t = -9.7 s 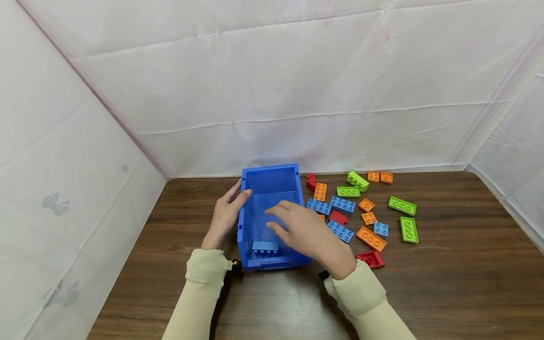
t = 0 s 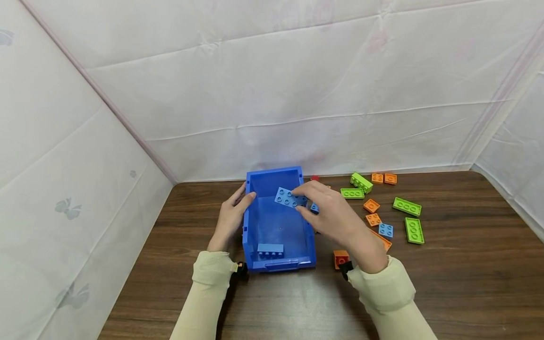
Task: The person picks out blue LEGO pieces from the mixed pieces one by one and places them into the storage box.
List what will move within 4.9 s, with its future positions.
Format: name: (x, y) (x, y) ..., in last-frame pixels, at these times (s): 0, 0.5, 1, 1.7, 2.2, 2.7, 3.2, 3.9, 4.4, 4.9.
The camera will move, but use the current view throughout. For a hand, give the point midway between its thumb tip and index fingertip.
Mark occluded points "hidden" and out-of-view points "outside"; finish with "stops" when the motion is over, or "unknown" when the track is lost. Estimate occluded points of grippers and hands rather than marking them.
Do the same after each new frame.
light blue flat 2x4 LEGO plate: (291, 199) (279, 207) (271, 215) (267, 221) (267, 225) (265, 230) (267, 232) (269, 235) stops
right hand: (288, 203) (275, 211) (267, 219) (261, 223) (261, 227) (259, 231) (260, 233) (263, 234) stops

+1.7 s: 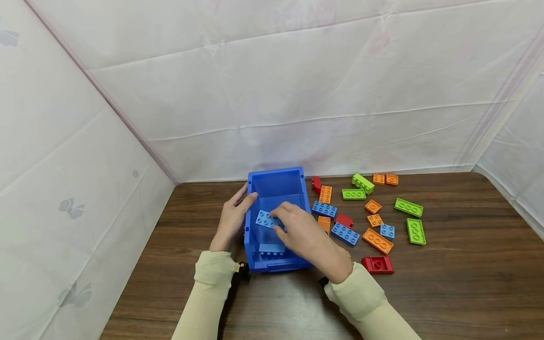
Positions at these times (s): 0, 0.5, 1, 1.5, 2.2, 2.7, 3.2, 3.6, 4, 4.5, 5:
light blue flat 2x4 LEGO plate: (269, 221) (269, 225) (267, 230) (268, 232) (271, 235) stops
right hand: (263, 224) (262, 227) (260, 231) (262, 233) (265, 234) (266, 234) (267, 233) (267, 234) (267, 234) (265, 234) (260, 231)

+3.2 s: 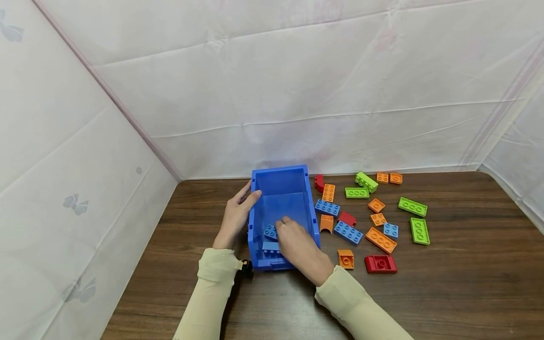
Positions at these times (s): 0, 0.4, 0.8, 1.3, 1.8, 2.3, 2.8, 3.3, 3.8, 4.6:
right hand: (270, 231) (270, 232) (270, 232) (268, 232) (263, 229) (265, 220) (276, 208) (289, 200) (302, 194) (314, 193)

